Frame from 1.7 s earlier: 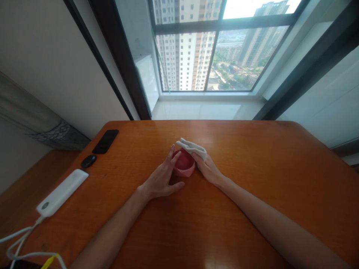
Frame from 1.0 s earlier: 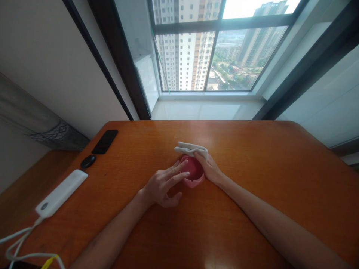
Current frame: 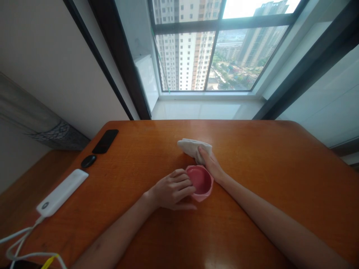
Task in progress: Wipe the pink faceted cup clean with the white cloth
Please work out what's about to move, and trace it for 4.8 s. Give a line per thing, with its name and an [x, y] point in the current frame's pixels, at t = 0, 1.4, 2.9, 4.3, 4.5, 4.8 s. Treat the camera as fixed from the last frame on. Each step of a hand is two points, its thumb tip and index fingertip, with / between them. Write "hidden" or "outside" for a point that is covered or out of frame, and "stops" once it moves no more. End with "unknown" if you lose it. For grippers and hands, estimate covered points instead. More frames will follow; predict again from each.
pink faceted cup: [199, 182] [185, 163] [173, 159] [196, 177] [201, 193] [203, 202]
white cloth: [195, 149] [193, 147] [188, 151] [188, 156] [185, 169] [184, 176]
left hand: [196, 206]/[195, 192] [187, 173]/[184, 170] [175, 170]/[169, 146] [189, 193]/[192, 184] [198, 220]/[200, 206] [201, 229]/[191, 213]
right hand: [199, 145]/[192, 146] [196, 149]/[185, 141] [191, 158]/[178, 146] [195, 151]/[185, 154] [186, 164]/[181, 170] [183, 173]/[182, 180]

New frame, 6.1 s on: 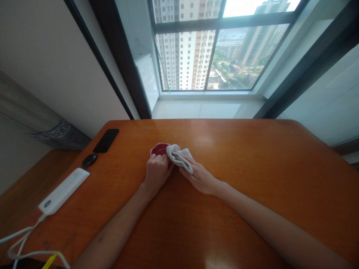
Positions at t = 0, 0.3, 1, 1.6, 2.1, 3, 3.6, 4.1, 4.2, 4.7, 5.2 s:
pink faceted cup: [161, 152] [160, 153] [174, 158] [174, 160] [183, 162] stops
white cloth: [180, 158] [181, 157] [207, 146] [167, 199] stops
left hand: [174, 159]/[169, 163] [174, 159]/[169, 163] [176, 170]/[179, 168] [151, 144]/[159, 146] [172, 161]/[176, 148] [147, 142]/[164, 141] [150, 142]/[164, 141] [157, 145]/[165, 143] [158, 146]/[166, 144] [163, 148]/[167, 146] [164, 149]/[168, 147]
right hand: [180, 170]/[172, 152] [181, 168]/[172, 153] [212, 146]/[207, 142] [165, 238]/[152, 201] [195, 163]/[190, 146] [201, 151]/[193, 146] [204, 149]/[196, 144] [215, 141]/[197, 139] [214, 141]/[197, 141] [192, 156]/[185, 157] [192, 157]/[186, 158]

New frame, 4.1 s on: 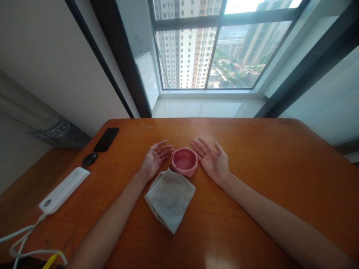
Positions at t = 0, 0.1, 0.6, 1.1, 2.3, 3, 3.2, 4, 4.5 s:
pink faceted cup: [185, 162] [185, 162] [184, 162] [184, 162] [271, 157] stops
white cloth: [170, 199] [170, 199] [170, 199] [170, 199] [165, 197] [323, 211] [326, 211] stops
left hand: [157, 144]/[166, 142] [159, 145]/[166, 143] [164, 147]/[168, 145] stops
right hand: [216, 140]/[199, 138] [215, 140]/[198, 140] [193, 156]/[187, 157] [193, 156]/[187, 157] [172, 219]/[160, 194] [297, 219]/[296, 195] unknown

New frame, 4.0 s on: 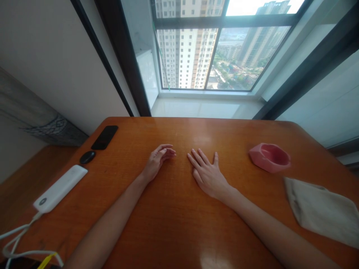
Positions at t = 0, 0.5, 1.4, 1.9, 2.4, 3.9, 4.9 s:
pink faceted cup: [270, 158] [270, 158] [270, 158] [270, 158] [270, 158] [270, 158] [191, 175]
right hand: [196, 169]/[187, 155] [198, 169]/[187, 155] [197, 169]/[187, 156] [195, 168]/[187, 156] [195, 168]/[187, 156] [228, 142]/[228, 132] [171, 182]/[170, 173]

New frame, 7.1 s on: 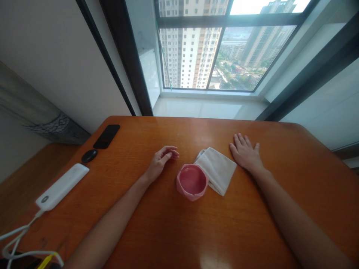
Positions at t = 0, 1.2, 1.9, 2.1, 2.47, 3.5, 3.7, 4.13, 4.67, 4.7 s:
pink faceted cup: [192, 182] [192, 182] [192, 182] [192, 182] [192, 182] [192, 182] [192, 182] [186, 179] [190, 169] [190, 169]
white cloth: [217, 170] [217, 170] [213, 169] [213, 166] [242, 148] [191, 181] [186, 187] [184, 191] [203, 158] [203, 158]
left hand: [173, 153]/[176, 150] [173, 153]/[176, 150] [174, 153]/[176, 151] [174, 153]/[176, 151] [174, 153]/[176, 151] [173, 153]/[176, 151] [173, 153]/[176, 151] [173, 153]/[176, 151] [194, 191]/[196, 168] [193, 189]/[195, 168]
right hand: [231, 143]/[234, 135] [232, 142]/[233, 139] [229, 182]/[214, 169] [229, 175]/[219, 168] [249, 153]/[241, 157] [185, 201]/[182, 186] [180, 200]/[185, 192] [178, 195]/[187, 193] [198, 152]/[199, 164] [199, 153]/[199, 164]

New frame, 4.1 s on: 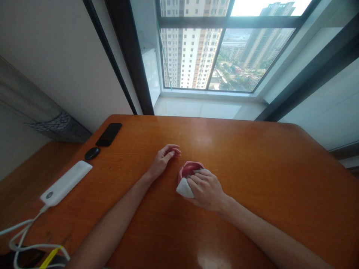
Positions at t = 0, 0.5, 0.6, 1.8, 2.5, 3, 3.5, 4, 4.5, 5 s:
pink faceted cup: [190, 174] [195, 164] [195, 164] [196, 166] stops
white cloth: [187, 187] [206, 155] [206, 155] [202, 179] [201, 172] [200, 172] [203, 167] [200, 175] [202, 165] hidden
left hand: [176, 151]/[178, 149] [196, 187]/[198, 165] [196, 185]/[198, 165] [193, 193]/[197, 163] [197, 193]/[191, 154] [195, 190]/[192, 159] [194, 199]/[196, 161] [194, 183]/[190, 153] [197, 191]/[194, 157] [187, 169]/[192, 151]
right hand: [181, 190]/[190, 189] [201, 149]/[201, 161] [201, 150]/[202, 161] [201, 148]/[189, 159] [203, 153]/[188, 165] [199, 159]/[188, 168] [205, 153]/[188, 164] [198, 163]/[191, 172] [203, 154]/[189, 164] [198, 162]/[190, 168]

